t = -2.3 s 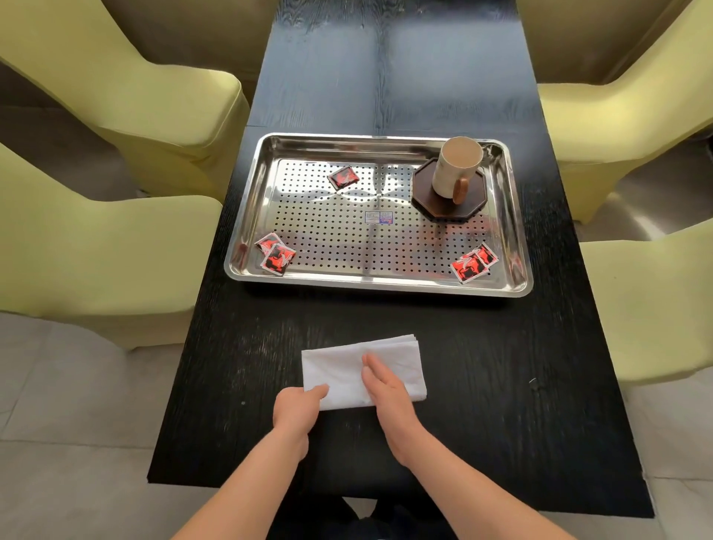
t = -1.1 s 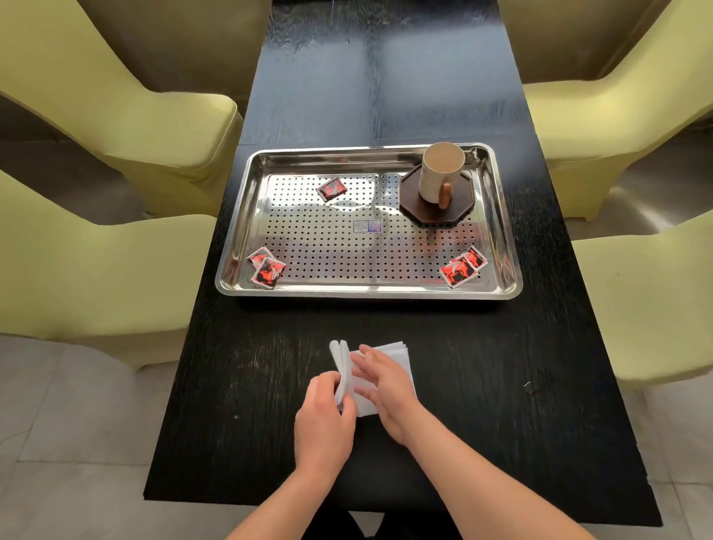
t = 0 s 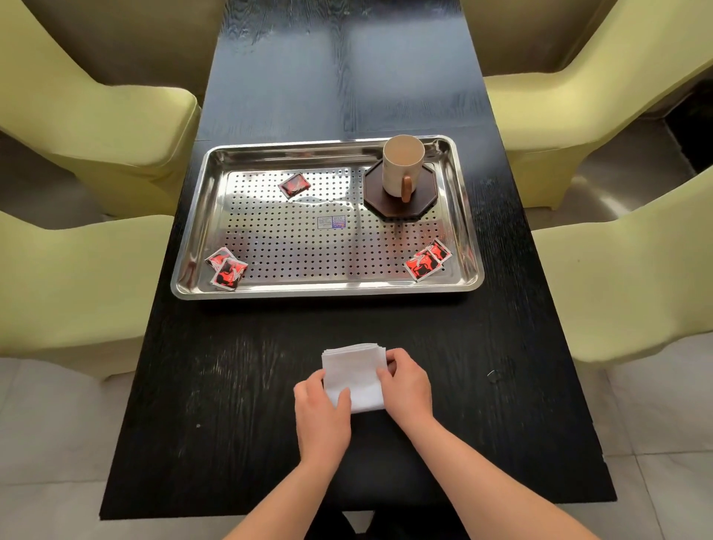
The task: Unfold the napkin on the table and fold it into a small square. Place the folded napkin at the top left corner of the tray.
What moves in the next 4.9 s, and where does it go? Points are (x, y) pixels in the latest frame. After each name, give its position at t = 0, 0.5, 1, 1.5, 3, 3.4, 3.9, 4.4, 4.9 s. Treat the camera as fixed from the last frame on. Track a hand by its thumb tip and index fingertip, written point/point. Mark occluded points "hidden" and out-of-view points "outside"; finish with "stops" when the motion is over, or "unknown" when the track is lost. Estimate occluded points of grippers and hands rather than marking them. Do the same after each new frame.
white cloth napkin: (355, 376) (359, 375) (356, 377) (355, 375) (259, 194) (237, 182) (241, 185) stops
left hand: (343, 388)/(323, 370) (358, 397)/(356, 357) (350, 397)/(340, 353) (333, 379)/(338, 373) (255, 269)/(262, 266) (253, 262)/(259, 261) (256, 262)/(261, 261) (263, 269)/(267, 263) (232, 263)/(221, 246)
right hand: (384, 365)/(383, 361) (378, 375)/(386, 360) (383, 389)/(389, 381) (380, 381)/(380, 391) (274, 207)/(276, 207) (252, 193)/(249, 191) (257, 195)/(267, 193) (281, 227)/(280, 222) (375, 254)/(376, 249)

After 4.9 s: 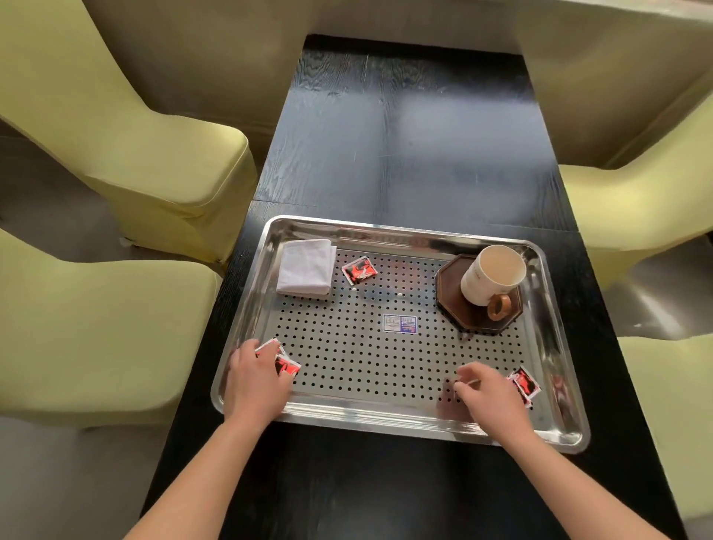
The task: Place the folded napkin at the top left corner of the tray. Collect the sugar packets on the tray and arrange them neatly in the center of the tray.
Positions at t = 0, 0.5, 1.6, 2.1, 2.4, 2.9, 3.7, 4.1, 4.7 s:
red and black sugar packet: (359, 271) (359, 271) (359, 271) (359, 271) (359, 271) (357, 271) (377, 349) (378, 365) (370, 495)
red and black sugar packet: (284, 366) (288, 369) (360, 381) (360, 375) (358, 373) (357, 373) (358, 375) (358, 376) (334, 528)
red and black sugar packet: (269, 350) (281, 353) (348, 383) (344, 380) (342, 378) (342, 376) (341, 378) (342, 380) outside
bunch of red and black sugar packets: (522, 385) (505, 393) (430, 391) (389, 394) stops
left hand: (286, 367)/(275, 341) (295, 381)/(278, 339) (347, 391)/(342, 366) (345, 385)/(346, 363) (344, 385)/(343, 356) (345, 383)/(341, 354) (343, 384)/(343, 356) (342, 387)/(345, 360) (324, 417)/(328, 386)
right hand: (457, 381)/(456, 371) (496, 403)/(513, 367) (433, 398)/(442, 372) (405, 392)/(397, 373) (395, 331)/(388, 312) (368, 287)/(355, 266) (397, 365)/(376, 343) (396, 378)/(371, 352) (426, 413)/(420, 391)

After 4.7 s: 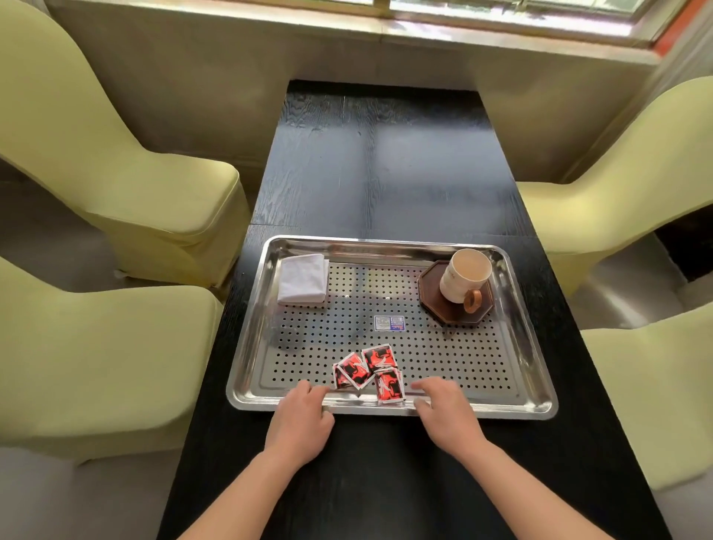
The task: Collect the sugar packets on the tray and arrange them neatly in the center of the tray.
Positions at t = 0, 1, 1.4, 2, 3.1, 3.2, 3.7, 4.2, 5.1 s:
white cloth napkin: (303, 278) (303, 278) (303, 278) (303, 278) (303, 278) (303, 278) (303, 278) (277, 364) (274, 351)
perforated steel tray: (390, 324) (392, 325) (390, 335) (388, 394) (387, 410) stops
left hand: (329, 404)/(331, 378) (332, 406)/(333, 396) (334, 423)/(334, 420) outside (314, 520)/(311, 525) (317, 525)/(313, 528) (266, 418)/(247, 390) (273, 391)/(263, 376) (278, 390)/(266, 358)
right hand: (417, 394)/(411, 377) (407, 414)/(410, 411) (422, 424)/(418, 430) (418, 510)/(409, 503) (402, 525)/(418, 533) (402, 530)/(417, 536) (325, 406)/(325, 404) (300, 365)/(301, 371) (291, 358)/(289, 355)

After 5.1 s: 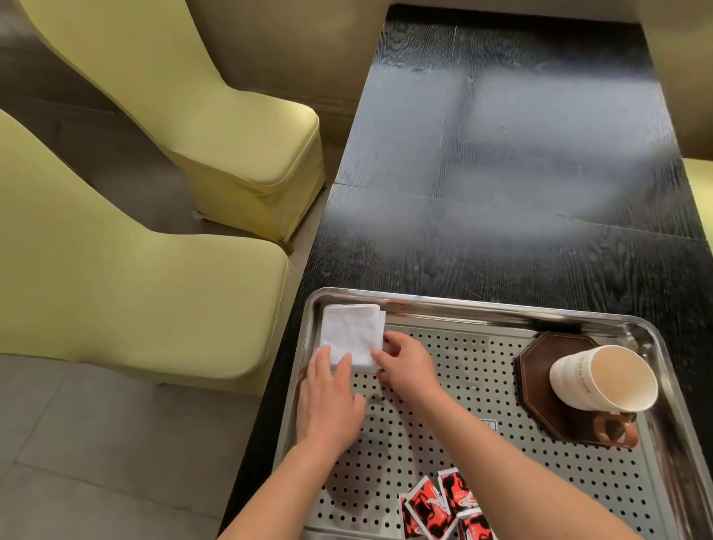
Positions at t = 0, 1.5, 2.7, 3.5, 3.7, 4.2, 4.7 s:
octagonal wooden saucer: (574, 391) (574, 391) (579, 391) (600, 396) (601, 396) stops
left hand: (357, 386)/(346, 346) (407, 404)/(403, 365) (554, 413)/(517, 374) (580, 427)/(581, 390) (584, 431)/(584, 392) (577, 428)/(581, 393) (577, 429)/(577, 395)
right hand: (372, 351)/(370, 346) (453, 397)/(454, 368) (636, 422)/(649, 394) (635, 438)/(652, 407) (631, 443)/(648, 410) (642, 465)/(652, 423) (637, 424)/(638, 451)

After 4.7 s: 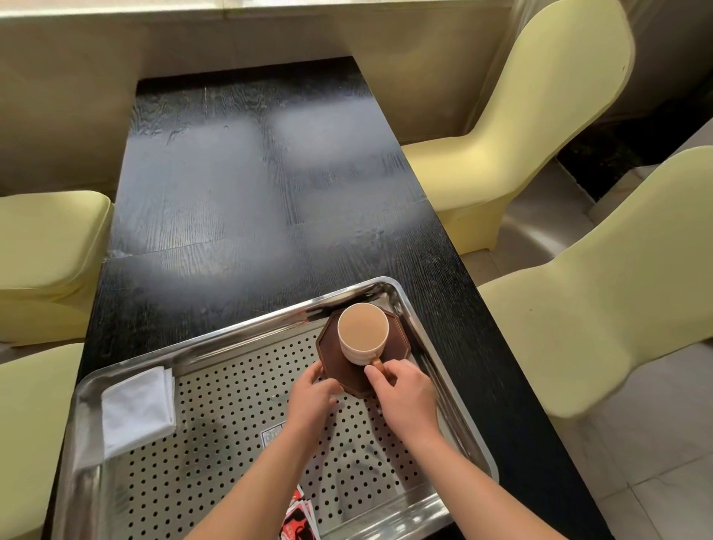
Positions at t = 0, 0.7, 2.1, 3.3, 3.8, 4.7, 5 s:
left hand: (340, 392)/(341, 363) (340, 391)/(344, 363) (336, 399)/(340, 370) outside/(224, 501) outside/(229, 526) outside/(230, 522) outside/(224, 515)
right hand: (370, 366)/(377, 387) (368, 366)/(377, 380) (404, 380)/(407, 353) (289, 525)/(308, 487) (289, 536)/(300, 497) (296, 531)/(300, 488) (311, 511)/(307, 489)

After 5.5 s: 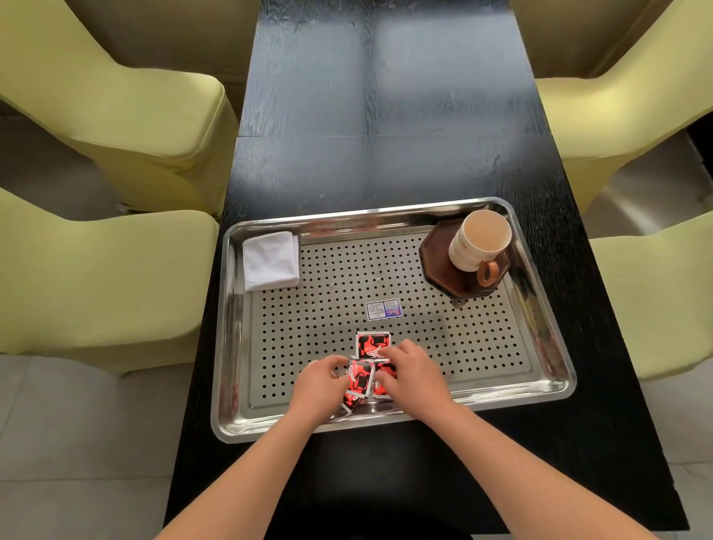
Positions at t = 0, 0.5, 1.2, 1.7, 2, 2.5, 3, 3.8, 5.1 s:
red and black sugar packet: (358, 379) (353, 379) (348, 376) (345, 384) (339, 379) (312, 378) (307, 387) (338, 386) (349, 388)
red and black sugar packet: (350, 400) (342, 399) (356, 382) (356, 382) (356, 382) (337, 377) (331, 385) hidden hidden
left hand: (345, 376)/(351, 360) (337, 399)/(334, 381) (351, 394)/(352, 349) (352, 395)/(351, 365) (347, 385)/(334, 369) (314, 391)/(314, 378) (297, 392)/(296, 374) (317, 390)/(321, 365) (345, 389)/(338, 361)
right hand: (374, 369)/(377, 347) (366, 376)/(364, 358) (397, 374)/(401, 350) (386, 381)/(394, 350) (380, 380)/(392, 357) (343, 385)/(352, 363) (342, 376)/(340, 362) (346, 370)/(336, 356) (368, 385)/(385, 374)

